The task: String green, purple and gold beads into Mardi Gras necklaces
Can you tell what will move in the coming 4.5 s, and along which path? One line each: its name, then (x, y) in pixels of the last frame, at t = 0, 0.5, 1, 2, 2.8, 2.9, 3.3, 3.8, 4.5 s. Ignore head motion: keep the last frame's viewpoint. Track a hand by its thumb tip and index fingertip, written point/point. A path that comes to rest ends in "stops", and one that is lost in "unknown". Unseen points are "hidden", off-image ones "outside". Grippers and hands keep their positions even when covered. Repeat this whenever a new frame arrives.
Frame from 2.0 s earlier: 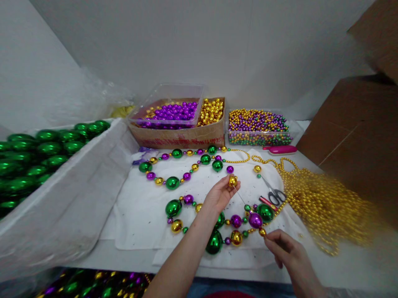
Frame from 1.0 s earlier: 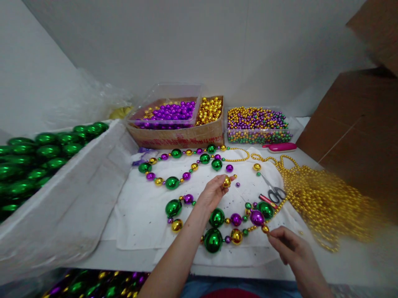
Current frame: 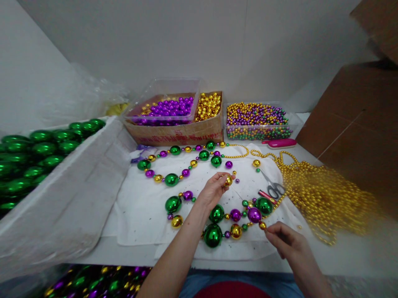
long beading needle with thread: (246, 203) (246, 204) (241, 205) (245, 196) (250, 156) (241, 152) (225, 167) (225, 175) (224, 181)
medium gold bead: (228, 180) (234, 185) (232, 191) (236, 186) (241, 146) (232, 142) (219, 158) (218, 168) (217, 173)
large purple bead: (254, 215) (249, 208) (245, 210) (251, 204) (257, 164) (249, 161) (233, 176) (231, 186) (230, 190)
left hand: (228, 176)/(228, 176) (237, 182)/(236, 180) (234, 187)/(233, 185) (233, 176)/(242, 178) (236, 134)/(244, 136) (227, 130)/(234, 133) (216, 146)/(221, 151) (214, 155)/(220, 159) (211, 160)/(218, 165)
right hand: (265, 231)/(267, 238) (258, 224)/(259, 230) (253, 224)/(256, 229) (260, 218)/(263, 218) (266, 178)/(268, 172) (258, 174)/(260, 167) (244, 188)/(244, 181) (242, 195)/(243, 191) (239, 199)/(241, 197)

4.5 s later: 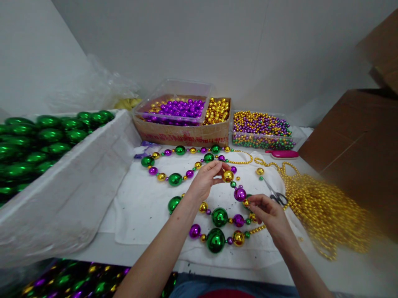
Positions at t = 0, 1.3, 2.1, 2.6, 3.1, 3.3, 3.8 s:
long beading needle with thread: (234, 185) (238, 184) (244, 154) (253, 146) (246, 133) (243, 140) (245, 146)
medium gold bead: (228, 176) (231, 177) (233, 146) (240, 137) (234, 126) (231, 134) (234, 140)
large purple bead: (240, 195) (246, 193) (253, 161) (264, 153) (258, 140) (255, 147) (255, 154)
left hand: (224, 164)/(229, 168) (223, 165)/(228, 170) (222, 133)/(229, 138) (228, 124)/(235, 127) (219, 116)/(229, 113) (218, 122)/(225, 124) (221, 129)/(229, 132)
right hand: (249, 204)/(249, 203) (257, 200)/(256, 196) (266, 174)/(268, 173) (278, 169)/(279, 168) (272, 156)/(275, 154) (268, 160)/(272, 161) (269, 167)/(270, 167)

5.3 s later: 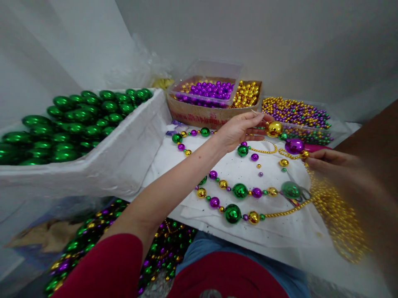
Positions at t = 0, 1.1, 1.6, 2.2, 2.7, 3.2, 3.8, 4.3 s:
partly strung green, purple and gold necklace: (239, 195) (239, 195) (239, 195) (233, 194) (231, 194) (226, 192) (235, 189) (237, 190)
long beading needle with thread: (284, 137) (279, 141) (283, 151) hidden hidden hidden (370, 158) hidden
medium gold bead: (274, 130) (279, 141) (281, 174) hidden hidden hidden (319, 204) hidden
large purple bead: (294, 147) (293, 159) (285, 184) hidden hidden hidden (297, 195) hidden
left hand: (265, 116)/(271, 121) (269, 121)/(275, 127) (287, 127)/(290, 134) (223, 171)/(227, 163) (200, 179)/(201, 176) (195, 178)/(194, 175) (250, 190)/(254, 182) (246, 175)/(242, 181)
right hand: (304, 161)/(307, 161) (299, 171)/(296, 163) (290, 163)/(286, 154) unknown

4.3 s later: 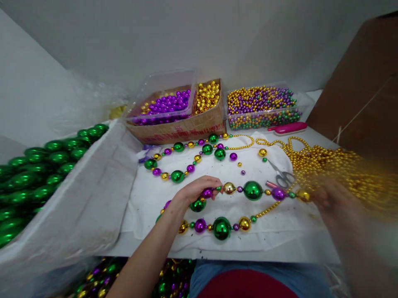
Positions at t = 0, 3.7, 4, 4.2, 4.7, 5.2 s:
partly strung green, purple and gold necklace: (218, 205) (213, 207) (206, 208) (204, 209) (202, 209) (204, 206)
long beading needle with thread: hidden hidden hidden (318, 131) (313, 121) (344, 120)
medium gold bead: hidden hidden hidden (288, 190) (270, 188) (270, 193)
left hand: (222, 186)/(221, 193) (198, 231)/(188, 203) (255, 232)/(241, 191) (253, 229)/(243, 193) (285, 213)/(269, 174) (277, 200)/(280, 191)

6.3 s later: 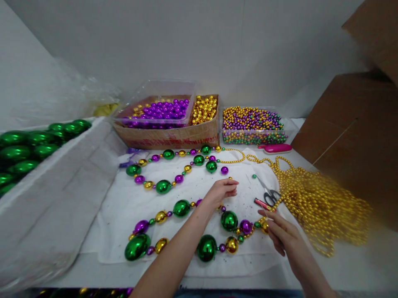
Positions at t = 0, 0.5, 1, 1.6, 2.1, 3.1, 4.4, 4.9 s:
long beading needle with thread: (255, 194) (243, 211) (242, 209) (243, 199) (238, 205) (227, 215) (237, 202) (227, 162)
small purple bead: (230, 187) (227, 186) (234, 191) (252, 217) (247, 221) (242, 236) (243, 208) hidden
large green bead: (211, 166) (211, 166) (211, 166) (214, 169) (212, 188) (210, 187) (232, 197) (234, 169)
left hand: (235, 188)/(238, 185) (225, 186)/(227, 182) (229, 187)/(228, 179) (221, 167)/(216, 165) (205, 181)/(217, 186) (204, 189)/(205, 183) (227, 189)/(231, 186) (219, 141)/(226, 145)
right hand: (267, 218)/(259, 212) (256, 238)/(250, 229) (250, 230)/(249, 232) (253, 224)/(252, 227) (249, 232)/(246, 232) (246, 246)/(244, 244) (241, 215)/(245, 216) (247, 175)/(241, 168)

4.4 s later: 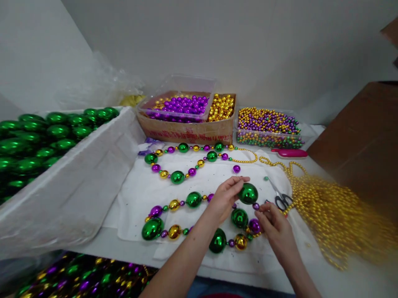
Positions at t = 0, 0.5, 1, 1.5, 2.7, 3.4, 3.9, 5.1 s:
long beading needle with thread: (252, 199) (250, 158) (265, 165) (279, 183) (280, 194) (261, 205) (258, 206) (263, 194)
large green bead: (248, 194) (257, 165) (260, 187) (271, 211) (280, 228) stops
small gold bead: (242, 178) (242, 178) hidden hidden (246, 177) (240, 182) (240, 180) (275, 220)
left hand: (244, 184)/(247, 182) (246, 136)/(252, 141) (268, 147)/(276, 152) (256, 166)/(259, 166) (247, 180)/(251, 178) (239, 183)/(240, 177) (240, 182)/(238, 173) (242, 166)/(240, 167)
right hand: (255, 212)/(258, 214) (268, 173)/(260, 166) (264, 175)/(259, 167) (291, 189)/(284, 190) (297, 210)/(291, 206) (278, 225)/(274, 233) (276, 227)/(271, 233) (278, 221)/(274, 224)

